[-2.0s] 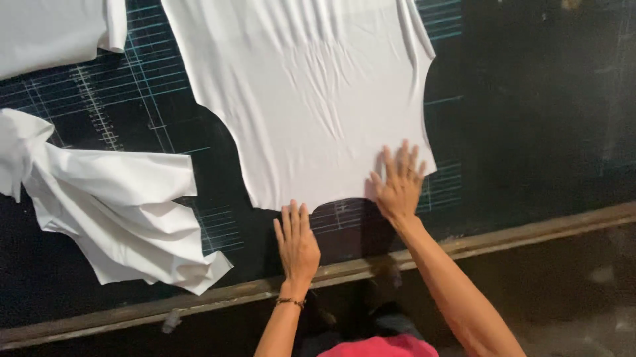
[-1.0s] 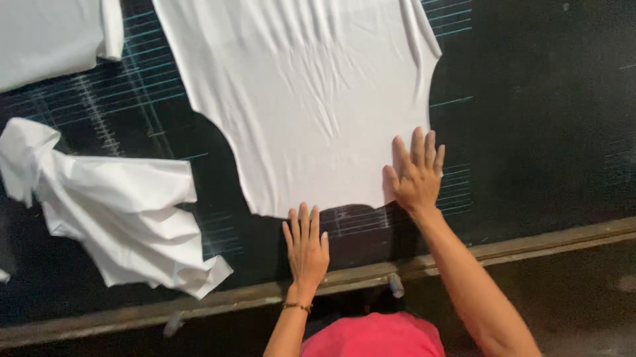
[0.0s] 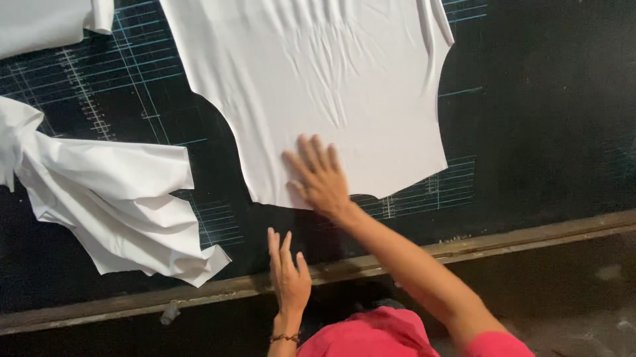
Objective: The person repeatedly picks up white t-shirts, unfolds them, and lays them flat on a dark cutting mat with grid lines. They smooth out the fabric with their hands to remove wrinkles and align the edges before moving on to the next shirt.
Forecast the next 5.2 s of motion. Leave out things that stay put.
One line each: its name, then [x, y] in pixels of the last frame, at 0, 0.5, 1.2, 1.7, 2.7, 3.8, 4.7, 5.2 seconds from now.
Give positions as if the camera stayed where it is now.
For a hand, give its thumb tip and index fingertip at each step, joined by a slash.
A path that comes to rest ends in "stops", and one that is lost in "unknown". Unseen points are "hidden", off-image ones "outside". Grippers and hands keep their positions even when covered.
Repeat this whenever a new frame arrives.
white t-shirt panel: [109, 200] [109, 200] [109, 200] [105, 203] [155, 204] [44, 24] [47, 2] [114, 43]
left hand: [296, 254]/[289, 233] [225, 237]/[231, 224] [159, 241]/[142, 234] [137, 227]/[132, 229] [157, 186]/[137, 180] outside [32, 82]/[15, 67] [90, 159]/[90, 162]
right hand: [288, 182]/[286, 152] [263, 191]/[275, 161] [257, 228]/[276, 219] [240, 224]/[247, 214] [267, 149]/[302, 128] outside [207, 35]/[217, 32] [283, 128]/[289, 132]

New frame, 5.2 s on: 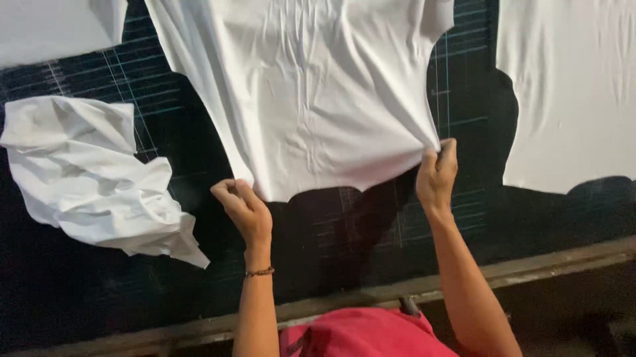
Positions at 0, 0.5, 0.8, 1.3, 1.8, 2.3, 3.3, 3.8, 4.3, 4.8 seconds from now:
white t-shirt panel: [308, 69] [365, 89] [377, 94] [387, 95] [387, 94] [392, 96] [391, 101] stops
left hand: [242, 183]/[239, 186] [294, 215]/[285, 204] [313, 221]/[304, 209] [330, 223]/[314, 211] [335, 223]/[320, 211] [331, 220]/[321, 211] [333, 202]/[331, 203] [392, 188]/[388, 159] [362, 170]/[356, 139] [410, 195]/[416, 166]
right hand: [430, 150]/[433, 154] [465, 181]/[456, 171] [460, 195]/[454, 182] [441, 197]/[458, 183] [438, 201]/[456, 187] [438, 198]/[456, 186] [438, 181]/[443, 165] [405, 179]/[414, 147] [415, 176]/[427, 147] [411, 175]/[423, 147]

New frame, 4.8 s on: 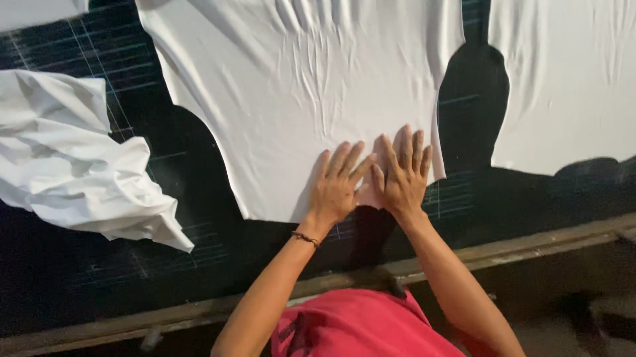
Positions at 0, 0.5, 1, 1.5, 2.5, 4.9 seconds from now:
white t-shirt panel: [73, 162] [73, 162] [73, 162] [73, 162] [184, 197] [243, 142]
left hand: [371, 184]/[376, 155] [304, 206]/[292, 182] [274, 239]/[280, 220] [200, 245]/[211, 236] [44, 205]/[81, 215] outside
right hand: [372, 165]/[384, 136] [296, 170]/[288, 137] [281, 224]/[278, 192] [234, 190]/[233, 165] [168, 214]/[165, 148] unknown

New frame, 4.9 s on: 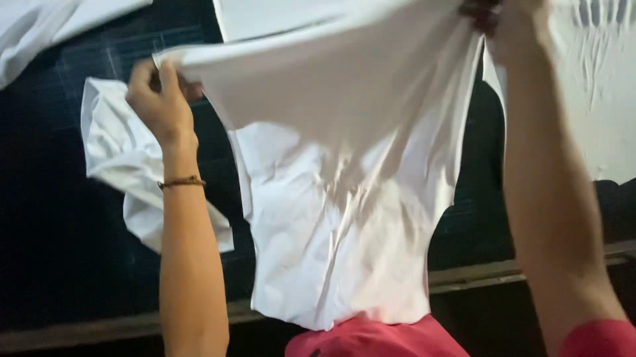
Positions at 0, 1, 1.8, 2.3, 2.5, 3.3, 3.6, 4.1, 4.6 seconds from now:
white t-shirt panel: [338, 149] [366, 104] [365, 76] [364, 85] [360, 91] [372, 102] [372, 100] [363, 96] [368, 102]
left hand: [164, 60]/[172, 61] outside outside outside outside [291, 197]/[289, 200] [299, 203]/[286, 203] [289, 207]/[287, 210] [317, 208]/[304, 197]

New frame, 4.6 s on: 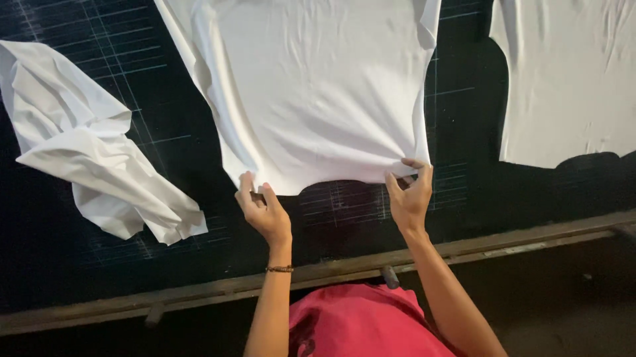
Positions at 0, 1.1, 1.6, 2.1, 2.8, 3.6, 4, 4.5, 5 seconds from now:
white t-shirt panel: [313, 61] [319, 69] [329, 30] outside outside outside outside outside outside
left hand: [266, 186]/[251, 174] [286, 201]/[250, 184] [263, 160]/[248, 153] outside outside [246, 132]/[231, 133] [273, 148]/[241, 142] [293, 162]/[275, 146] [294, 162]/[276, 146]
right hand: [392, 173]/[405, 161] [392, 182]/[408, 167] [425, 135]/[445, 121] outside outside [432, 105]/[450, 100] [415, 128]/[445, 110] [405, 140]/[417, 130] [405, 143]/[417, 132]

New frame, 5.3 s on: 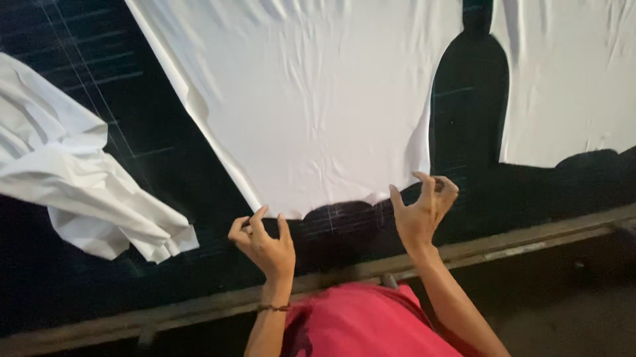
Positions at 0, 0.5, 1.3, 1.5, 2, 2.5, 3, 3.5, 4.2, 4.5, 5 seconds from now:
white t-shirt panel: [72, 169] [72, 169] [72, 169] [72, 169] [72, 169] [72, 169] [72, 169] [242, 141] [270, 184] [255, 185] [273, 191]
left hand: [282, 212]/[267, 203] [317, 174]/[305, 145] [296, 188]/[283, 163] [293, 196]/[276, 172] [281, 219]/[272, 191] [254, 226]/[259, 205] [225, 241]/[232, 229] [145, 212]/[149, 205] [195, 235]/[197, 231] [185, 247]/[172, 236] [233, 147]/[229, 151]
right hand: [390, 186]/[413, 171] [350, 168]/[359, 132] [294, 169]/[290, 134] [324, 148]/[330, 114] [353, 149]/[366, 119] [255, 193]/[258, 162] [274, 171]/[277, 160] [175, 220]/[183, 192] [255, 200]/[265, 189] [265, 161]/[271, 144] [254, 167]/[261, 155]

